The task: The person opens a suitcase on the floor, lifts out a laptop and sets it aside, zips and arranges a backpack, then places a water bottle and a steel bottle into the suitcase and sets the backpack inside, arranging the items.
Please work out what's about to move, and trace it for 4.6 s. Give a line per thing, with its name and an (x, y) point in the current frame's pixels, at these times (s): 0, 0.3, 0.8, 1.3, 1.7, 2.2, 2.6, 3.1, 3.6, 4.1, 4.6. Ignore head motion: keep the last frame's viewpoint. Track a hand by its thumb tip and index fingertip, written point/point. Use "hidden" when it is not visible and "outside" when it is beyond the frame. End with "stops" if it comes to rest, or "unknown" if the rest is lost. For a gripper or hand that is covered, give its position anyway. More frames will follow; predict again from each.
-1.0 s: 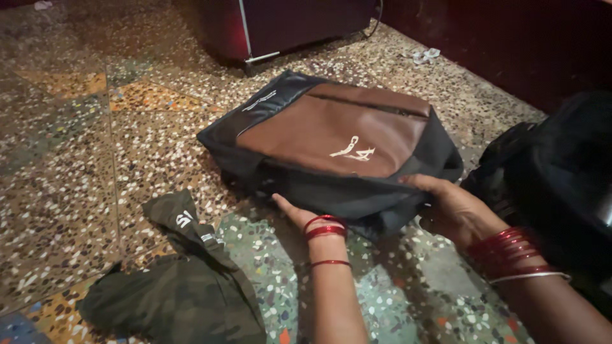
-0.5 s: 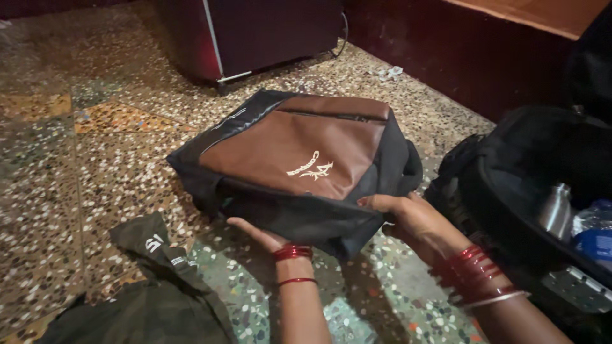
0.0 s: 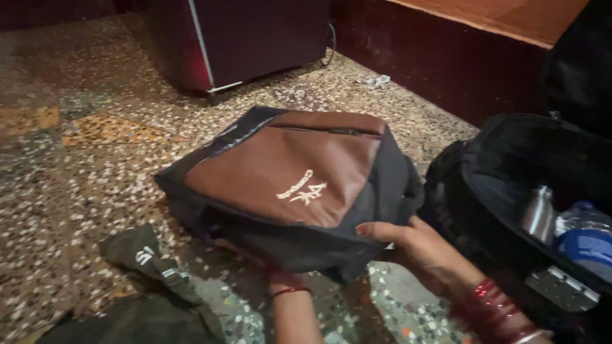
brown and black backpack: (290, 186) (293, 187) (298, 180) (377, 170) outside outside outside outside outside outside outside
left hand: (226, 239)/(246, 200) (245, 229)/(267, 197) (248, 218)/(269, 189) (259, 203)/(283, 174) (378, 191)/(421, 171) (533, 207)/outside (587, 220)/outside (597, 213)/outside (602, 231)/outside outside outside
right hand: (366, 228)/(358, 225) (377, 229)/(373, 225) (395, 231)/(387, 215) (554, 259)/(536, 259) outside outside outside outside outside outside outside

